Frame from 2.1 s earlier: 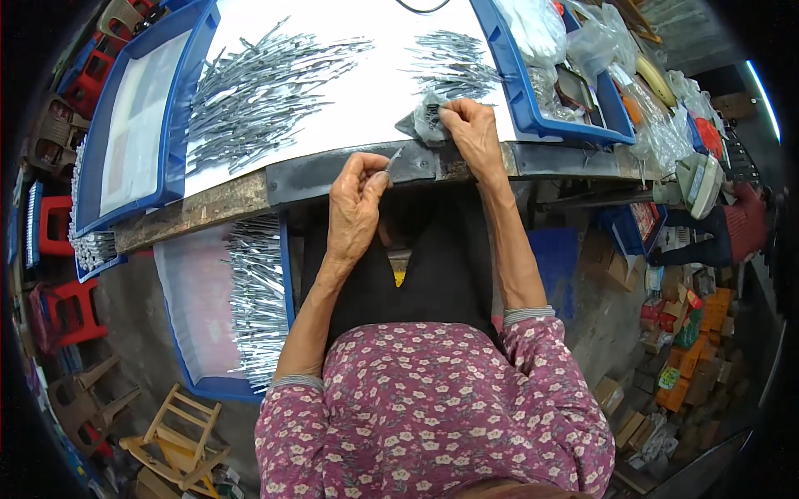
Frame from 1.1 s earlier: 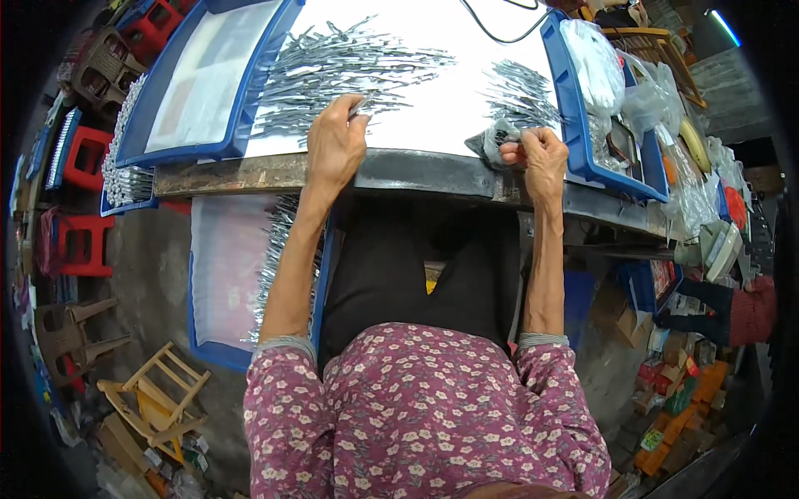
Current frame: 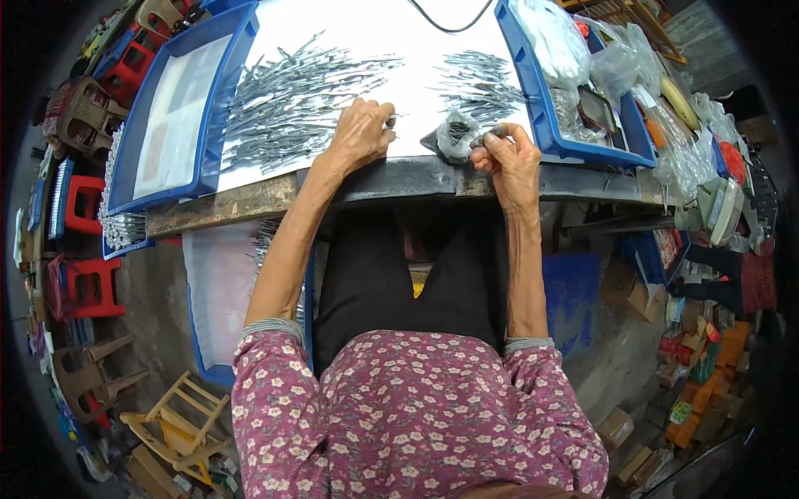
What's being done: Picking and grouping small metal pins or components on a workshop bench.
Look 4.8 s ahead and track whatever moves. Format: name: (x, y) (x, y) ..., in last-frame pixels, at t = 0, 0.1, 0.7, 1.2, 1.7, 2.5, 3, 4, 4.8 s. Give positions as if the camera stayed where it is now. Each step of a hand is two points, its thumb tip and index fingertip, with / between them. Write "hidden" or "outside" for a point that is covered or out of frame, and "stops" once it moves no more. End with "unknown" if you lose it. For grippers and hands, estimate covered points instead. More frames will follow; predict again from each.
slim pointed metal rod: (391, 117) (394, 118) (398, 103) (426, 146) (428, 155) (443, 190) (443, 194) (439, 200) (428, 197)
slim pointed metal rod: hidden hidden (402, 110) (445, 153) (448, 160) (465, 193) (463, 199) (458, 206) (457, 210)
left hand: (389, 134)/(385, 125) (395, 135)/(389, 126) (405, 111)/(399, 112) (443, 155)/(440, 156) (445, 161)/(440, 164) (457, 197)/(452, 197) (454, 202)/(448, 204) (451, 209)/(445, 215) (455, 215)/(450, 212)
right hand: (489, 136)/(491, 134) (489, 137)/(491, 135) (481, 135)/(482, 122) (476, 139)/(469, 132) (470, 143)/(465, 138) (482, 181)/(477, 180) (478, 190)/(475, 188) (472, 197)/(469, 197) (472, 197)/(468, 198)

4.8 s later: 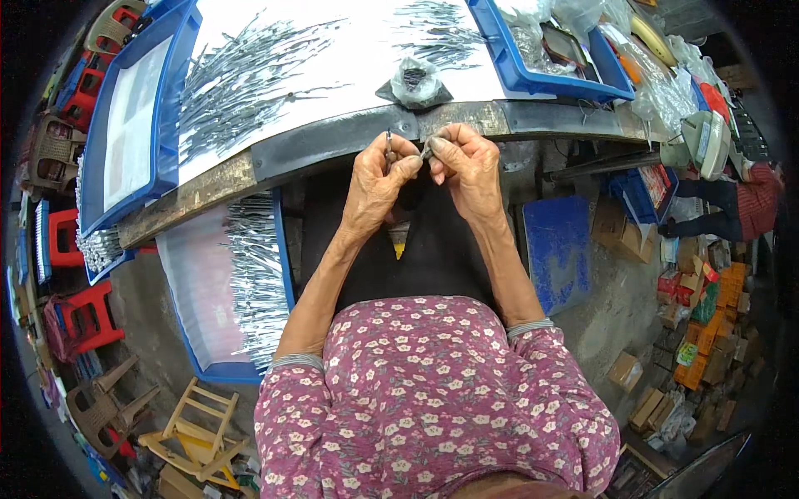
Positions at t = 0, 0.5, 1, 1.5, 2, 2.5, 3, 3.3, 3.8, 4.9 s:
slim pointed metal rod: (388, 147) (384, 151) (381, 155) (386, 156) (397, 161) (386, 160) (387, 165) (390, 159) (393, 163) (303, 124)
slim pointed metal rod: (422, 156) (419, 159) (417, 159) (416, 160) (424, 163) (417, 163) (413, 164) (417, 160) (428, 161) (317, 110)
left hand: (420, 161)/(414, 160) (419, 166)/(414, 158) (413, 164)/(408, 161) (411, 166)/(410, 162) (415, 165)/(416, 161) (412, 166)/(410, 163) (411, 166)/(410, 162) (416, 168)/(409, 160) (421, 175)/(422, 174) (324, 121)/(331, 132)
right hand: (436, 140)/(432, 142) (433, 144)/(428, 146) (430, 143)/(427, 144) (425, 147)/(423, 149) (435, 151)/(433, 152) (433, 149)/(426, 150) (423, 154)/(422, 155) (428, 150)/(425, 152) (453, 132)/(446, 134) (429, 77)/(424, 76)

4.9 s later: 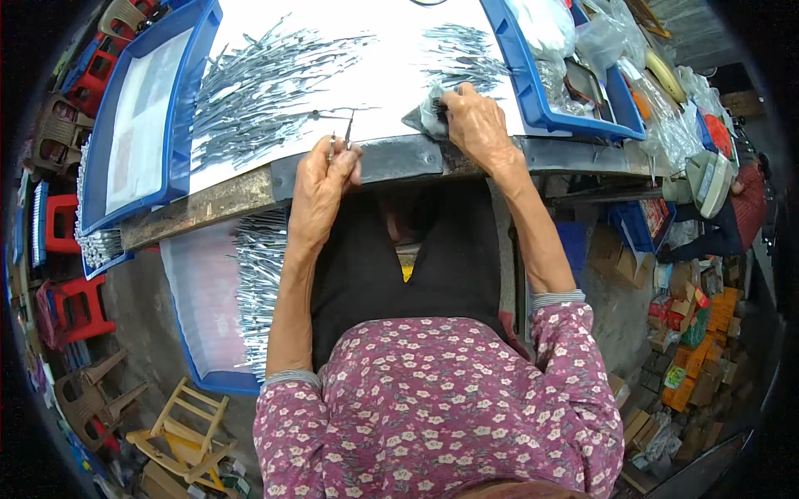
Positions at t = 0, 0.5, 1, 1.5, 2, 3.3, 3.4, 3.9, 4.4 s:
slim pointed metal rod: (332, 147) hidden hidden hidden (404, 131) (407, 160) (405, 160) (347, 158) (316, 159)
slim pointed metal rod: (347, 135) (360, 95) (375, 97) (381, 75) (410, 127) (413, 157) (410, 156) (351, 161) (322, 164)
slim pointed metal rod: (346, 110) (360, 99) (373, 90) (385, 83) (439, 133) (437, 171) (436, 169) (373, 177) (345, 178)
left hand: (354, 148)/(360, 159) (350, 108)/(348, 104) (360, 111)/(358, 105) (378, 87)/(371, 86) (428, 139)/(429, 141) (434, 172)/(431, 177) (433, 171)/(431, 175) (371, 166)/(381, 170) (336, 164)/(350, 166)
right hand: (456, 108)/(450, 105) (452, 111)/(448, 104) (441, 101)/(444, 102) (477, 111)/(473, 110) (474, 110)/(463, 109) (452, 149)/(445, 152) (451, 144)/(444, 148) (448, 105)/(447, 100) (450, 107)/(453, 104)

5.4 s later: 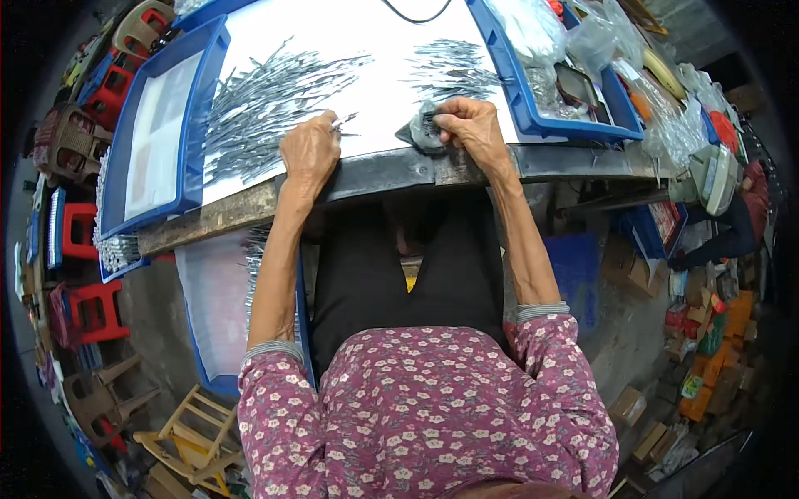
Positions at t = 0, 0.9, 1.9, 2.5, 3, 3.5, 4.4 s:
slim pointed metal rod: hidden (346, 112) (358, 131) (369, 140) (377, 148) (384, 154) (400, 167)
slim pointed metal rod: hidden (349, 109) (360, 131) (372, 137) (380, 145) (387, 151) (405, 165)
slim pointed metal rod: (342, 121) (358, 105) (368, 130) (380, 139) (387, 146) (394, 154) (410, 163)
slim pointed metal rod: hidden (373, 110) (389, 159) (400, 153) (409, 152) (419, 161) (413, 197)
left hand: (333, 130)/(333, 122) (379, 118)/(374, 113) (396, 137)/(397, 135) (407, 149)/(409, 145) (411, 156)/(410, 158) (418, 167)/(416, 175) (430, 173)/(429, 175)
right hand: (441, 118)/(437, 116) (445, 116)/(439, 106) (423, 104)/(418, 101) (424, 112)/(421, 111) (422, 127)/(420, 125) (429, 141)/(425, 139) (435, 153)/(434, 150)

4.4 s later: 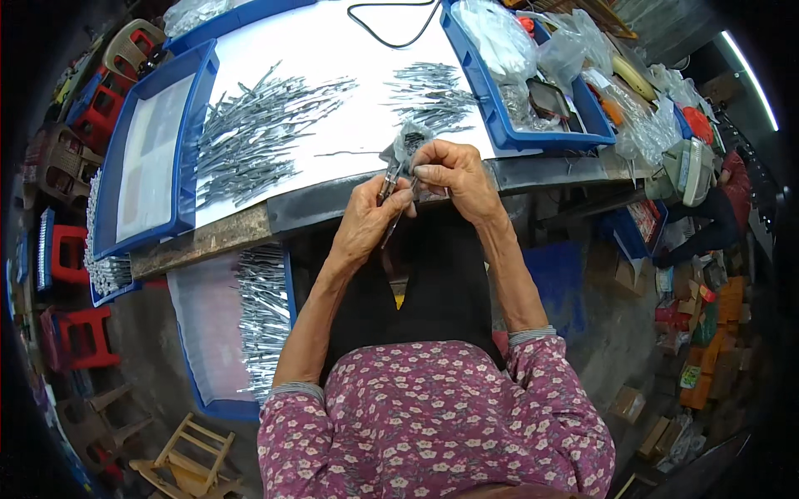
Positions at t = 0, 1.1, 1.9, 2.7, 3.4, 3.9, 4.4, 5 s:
slim pointed metal rod: (346, 153) hidden hidden (361, 138) (368, 167) (400, 174) (404, 176) (402, 182)
left hand: (413, 191)/(412, 193) (435, 72)/(438, 66) (359, 137)/(365, 130) (357, 145)/(356, 140) (376, 172)/(378, 165) (402, 180)/(408, 177) (403, 183)/(407, 180) (397, 188)/(403, 185)
right hand: (417, 172)/(416, 169) (443, 173)/(437, 170) (424, 142)/(419, 137) (424, 147)/(420, 141) (418, 141)/(419, 139) (422, 142)/(419, 141) (426, 146)/(421, 145) (423, 150)/(415, 150)

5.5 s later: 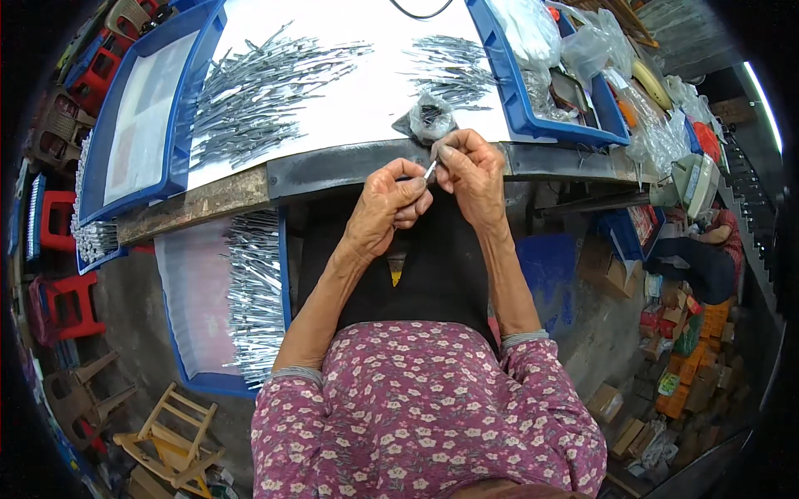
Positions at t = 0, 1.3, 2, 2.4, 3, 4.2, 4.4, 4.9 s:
slim pointed metal rod: (428, 172) (281, 120) hidden hidden hidden (384, 131) (386, 136) (397, 149)
left hand: (423, 178)/(422, 180) (277, 130)/(272, 117) (309, 86)/(307, 74) (314, 90)/(313, 79) (323, 85)/(323, 79) (420, 143)/(412, 140) (418, 146)/(409, 144) (421, 154)/(414, 149)
right hand: (445, 147)/(440, 148) (436, 112)/(435, 107) (438, 116)/(439, 112) (438, 108)/(441, 106) (446, 108)/(442, 98) (448, 102)/(435, 103) (445, 106)/(434, 108) (438, 124)/(428, 126)

